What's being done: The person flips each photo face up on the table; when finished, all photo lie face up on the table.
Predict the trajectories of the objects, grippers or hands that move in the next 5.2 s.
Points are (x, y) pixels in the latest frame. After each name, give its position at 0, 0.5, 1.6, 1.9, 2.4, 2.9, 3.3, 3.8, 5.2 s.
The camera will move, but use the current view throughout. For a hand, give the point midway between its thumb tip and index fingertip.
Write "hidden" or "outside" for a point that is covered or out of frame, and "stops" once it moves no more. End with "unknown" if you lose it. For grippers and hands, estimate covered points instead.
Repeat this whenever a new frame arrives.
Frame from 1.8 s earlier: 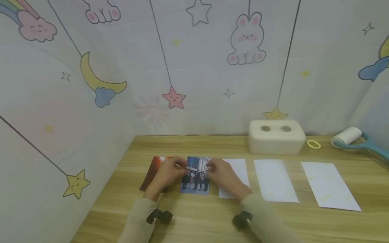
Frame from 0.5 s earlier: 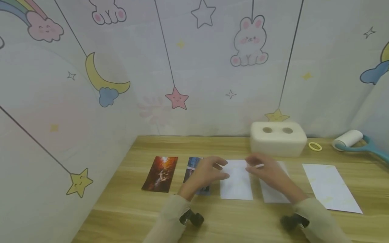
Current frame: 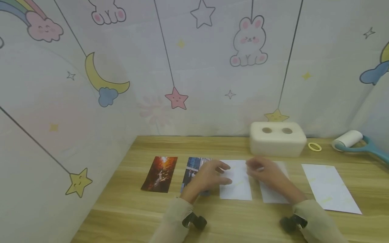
left hand: (226, 174) (229, 183) (233, 190) (232, 189) (230, 187) (230, 187) (229, 184) (229, 176) (229, 163)
right hand: (243, 166) (242, 170) (242, 170) (242, 170) (243, 172) (243, 171) (242, 169) (239, 170) (231, 167)

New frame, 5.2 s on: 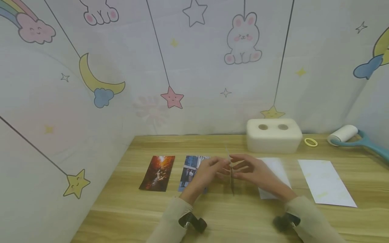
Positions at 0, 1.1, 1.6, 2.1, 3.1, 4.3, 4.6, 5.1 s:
pink sky photo with silhouettes: (232, 173) (231, 166) (233, 160) (233, 160) (232, 166) (231, 173) stops
left hand: (226, 161) (220, 161) (217, 157) (216, 156) (215, 161) (216, 171) stops
right hand: (228, 164) (230, 162) (240, 154) (241, 154) (240, 159) (237, 168) stops

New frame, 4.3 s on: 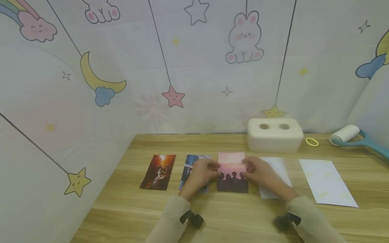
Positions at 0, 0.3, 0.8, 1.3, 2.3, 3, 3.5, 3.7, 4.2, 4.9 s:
left hand: (217, 170) (216, 171) (217, 171) (216, 172) (223, 167) (248, 173) (261, 177) (263, 178) (264, 183) (266, 188)
right hand: (238, 168) (238, 168) (237, 170) (237, 170) (242, 162) (266, 159) (276, 161) (277, 162) (277, 165) (276, 165)

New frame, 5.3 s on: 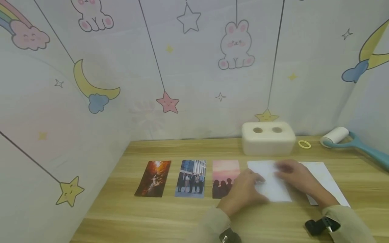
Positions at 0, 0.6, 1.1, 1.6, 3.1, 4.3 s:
dark blue sunset photo: (269, 181) (270, 179) (268, 175) (266, 172) (261, 172) (256, 170)
left hand: (260, 190) (260, 188) (260, 188) (257, 186) (257, 172) (252, 165)
right hand: (271, 168) (274, 170) (274, 171) (274, 172) (265, 164) (254, 166)

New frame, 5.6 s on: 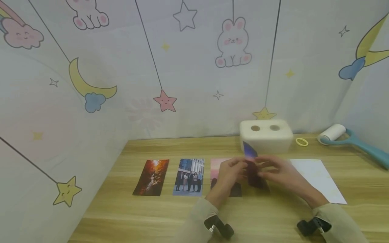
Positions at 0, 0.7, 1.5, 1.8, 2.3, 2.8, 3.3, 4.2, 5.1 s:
dark blue sunset photo: (255, 167) (257, 164) (258, 164) (258, 166) (260, 173) (261, 176) stops
left hand: (244, 162) (241, 160) (240, 163) (240, 165) (242, 170) (243, 175) (244, 176) (245, 177) (262, 175)
right hand: (252, 166) (261, 159) (264, 158) (263, 159) (264, 165) (264, 168) (264, 169) (264, 169) (282, 161)

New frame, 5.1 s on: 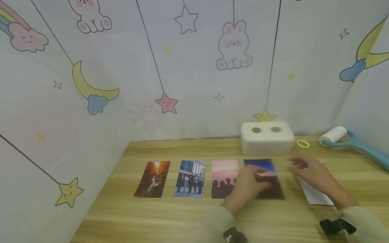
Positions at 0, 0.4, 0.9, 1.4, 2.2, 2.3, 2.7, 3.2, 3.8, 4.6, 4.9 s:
left hand: (263, 177) (279, 180) (296, 185) (305, 190) (306, 194) (307, 194) (307, 193) (306, 192) (304, 190) (305, 191) (302, 186)
right hand: (283, 162) (297, 160) (312, 161) (319, 166) (319, 167) (319, 167) (319, 168) (320, 169) (324, 173) (324, 171) (323, 167)

